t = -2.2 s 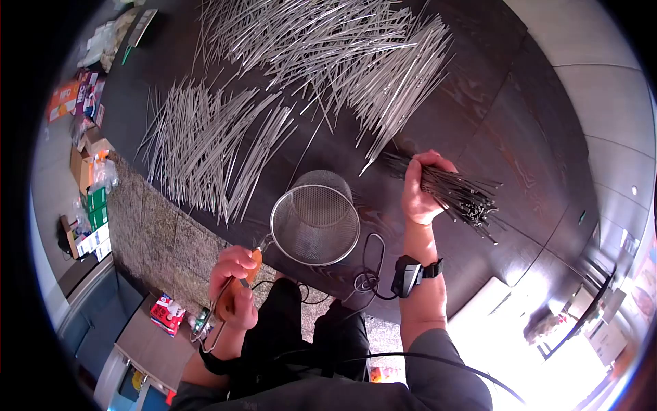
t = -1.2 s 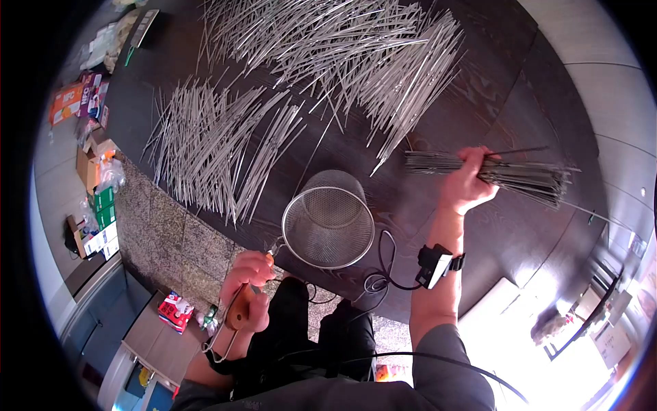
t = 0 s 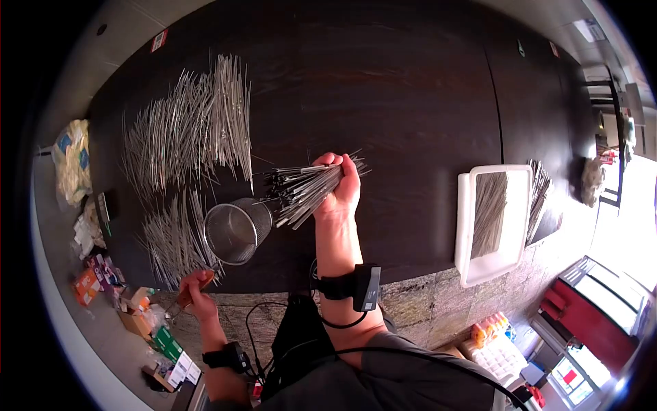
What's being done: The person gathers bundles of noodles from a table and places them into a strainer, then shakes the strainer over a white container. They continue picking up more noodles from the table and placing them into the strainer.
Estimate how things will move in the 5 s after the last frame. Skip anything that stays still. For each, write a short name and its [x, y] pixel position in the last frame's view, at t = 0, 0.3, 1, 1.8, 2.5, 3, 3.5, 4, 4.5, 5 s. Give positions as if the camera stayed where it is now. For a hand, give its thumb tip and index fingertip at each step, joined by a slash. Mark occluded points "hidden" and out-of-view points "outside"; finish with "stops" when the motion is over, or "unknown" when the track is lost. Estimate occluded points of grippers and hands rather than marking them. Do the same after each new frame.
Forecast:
metal mesh strainer with wooden handle: [234, 232] [238, 230] [307, 253] [366, 236] [320, 261] [387, 342] [522, 357] [556, 315] [552, 282] [563, 258]
bundle of metal skewers: [316, 184] [340, 188] [428, 216] [421, 208] [401, 240] [494, 336] [544, 327] [566, 282] [559, 255] [558, 235]
left hand: [192, 277]/[195, 277] [194, 274]/[198, 272] [248, 279]/[251, 285] [317, 256]/[315, 263] [270, 290]/[270, 294] [347, 352]/[340, 353] [512, 363]/[502, 368] [549, 322]/[542, 326] [545, 296]/[540, 299] [559, 275]/[554, 277]
right hand: [345, 152]/[340, 160] [369, 158]/[364, 164] [450, 191]/[455, 199] [441, 196]/[442, 199] [422, 216]/[422, 220] [526, 326]/[517, 331] [533, 317]/[534, 317] [556, 275]/[554, 277] [547, 248]/[543, 248] [547, 227]/[546, 228]

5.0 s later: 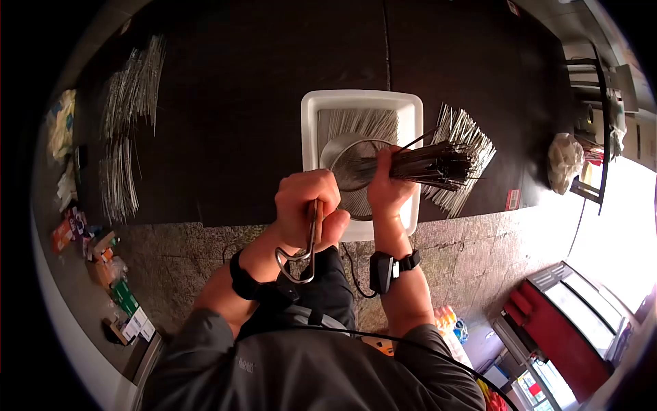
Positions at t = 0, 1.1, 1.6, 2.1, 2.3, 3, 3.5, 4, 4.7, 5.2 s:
metal mesh strainer with wooden handle: [355, 176] [396, 193] [399, 208] [397, 214] [392, 213] [399, 226] [389, 230] [391, 230] [393, 275] [383, 306]
bundle of metal skewers: [417, 165] [432, 186] [438, 180] [432, 193] [426, 215] [444, 225] [431, 222] [428, 235] [464, 286] [454, 267]
left hand: [346, 209]/[325, 206] [384, 235]/[366, 229] [395, 249]/[377, 245] [384, 247]/[367, 246] [368, 224]/[350, 227] [372, 247]/[351, 246] [361, 253]/[340, 249] [363, 250]/[341, 251] [348, 331]/[322, 322] [345, 330]/[316, 316]
right hand: [384, 148]/[385, 150] [404, 186]/[423, 175] [419, 167]/[470, 170] [446, 170]/[460, 168] [434, 199]/[445, 198] [471, 217]/[473, 218] [436, 217]/[461, 206] [424, 224]/[444, 222] [511, 338]/[505, 306] [478, 256]/[491, 258]

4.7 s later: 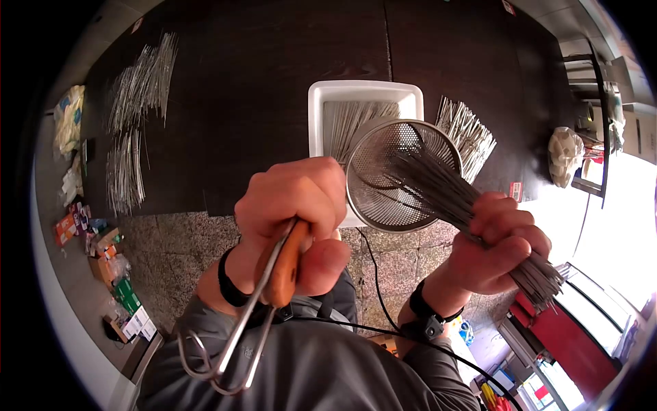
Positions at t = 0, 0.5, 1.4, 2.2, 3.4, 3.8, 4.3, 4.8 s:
metal mesh strainer with wooden handle: [395, 176] [387, 193] [401, 203] [382, 199] [378, 157] [374, 163] [369, 167] [372, 169]
bundle of metal skewers: [467, 210] [456, 202] [522, 218] [452, 216] [400, 183] [410, 181] [416, 181] [417, 181]
left hand: [352, 241]/[326, 232] [350, 223]/[320, 221] [352, 278]/[310, 265] [343, 215]/[329, 222] [358, 181]/[339, 184] [350, 188]/[329, 190] [338, 183]/[319, 188] [341, 190]/[322, 192]
right hand: [526, 255]/[513, 235] [478, 189]/[491, 190] [621, 293]/[577, 285] [503, 213]/[487, 217] [391, 181]/[409, 181] [406, 175]/[426, 172] [428, 184]/[461, 169] [430, 171]/[435, 171]

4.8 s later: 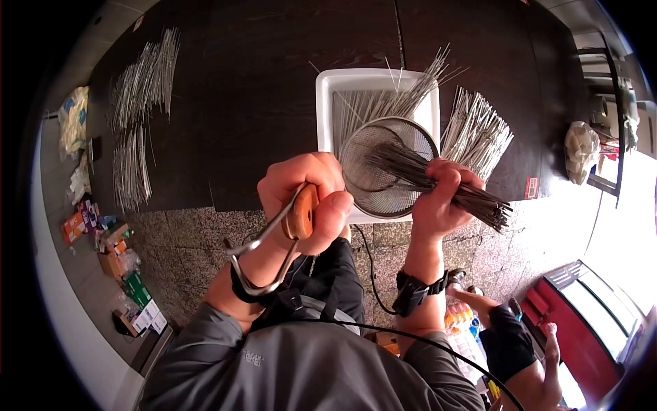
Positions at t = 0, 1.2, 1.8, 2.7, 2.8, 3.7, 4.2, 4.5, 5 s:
metal mesh strainer with wooden handle: [384, 169] [376, 179] [389, 196] [333, 318] [335, 320] [373, 355] outside [421, 399] [439, 371]
bundle of metal skewers: [435, 180] [471, 196] [456, 203] [449, 291] [446, 288] [473, 289] [491, 335] [515, 285] [522, 250]
left hand: [347, 194]/[325, 195] [314, 285]/[298, 254] [361, 237]/[328, 235] [279, 320]/[261, 313] [292, 321]/[273, 315] [320, 350]/[302, 350] outside/[266, 395] [341, 404]/[323, 394] [358, 381]/[338, 378]
right hand: [450, 169]/[455, 169] [499, 192]/[501, 187] [463, 190]/[474, 193] [487, 294]/[488, 283] [485, 288]/[483, 281] [515, 285]/[506, 275] [537, 331]/[536, 316] [505, 262]/[537, 244] [540, 212]/[531, 208]

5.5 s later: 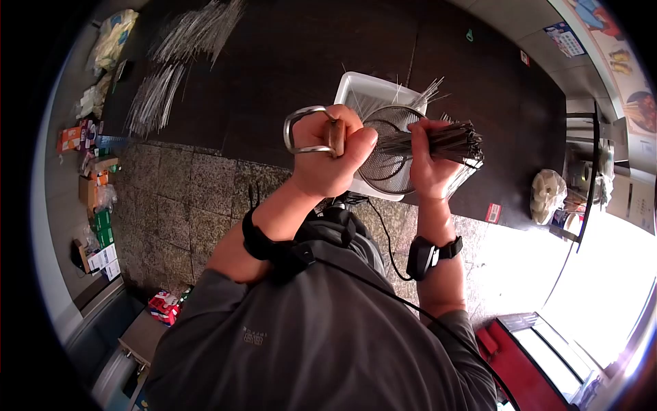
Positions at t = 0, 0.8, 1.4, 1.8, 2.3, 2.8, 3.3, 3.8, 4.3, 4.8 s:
metal mesh strainer with wooden handle: [390, 150] [387, 154] [388, 156] [391, 162] [390, 165] [392, 160] [393, 165] [396, 151] [397, 136] [332, 60]
bundle of metal skewers: [435, 143] [439, 157] [439, 154] [445, 147] [441, 155] [445, 149] [444, 148] [443, 155] [494, 175] [505, 201]
left hand: [372, 131]/[355, 144] [371, 139]/[354, 147] [377, 140]/[361, 150] [374, 145]/[359, 157] [374, 144]/[357, 157] [377, 138]/[362, 149] [380, 140]/[359, 155] [380, 136]/[359, 147] [327, 99]/[321, 122] [178, 70]/[192, 88]
right hand: [413, 128]/[422, 123] [437, 134]/[447, 131] [423, 137]/[450, 122] [447, 125]/[447, 126] [419, 138]/[436, 123] [435, 123]/[442, 122] [429, 126]/[431, 128] [427, 132]/[438, 129] [561, 193]/[540, 193] [544, 245]/[532, 246]

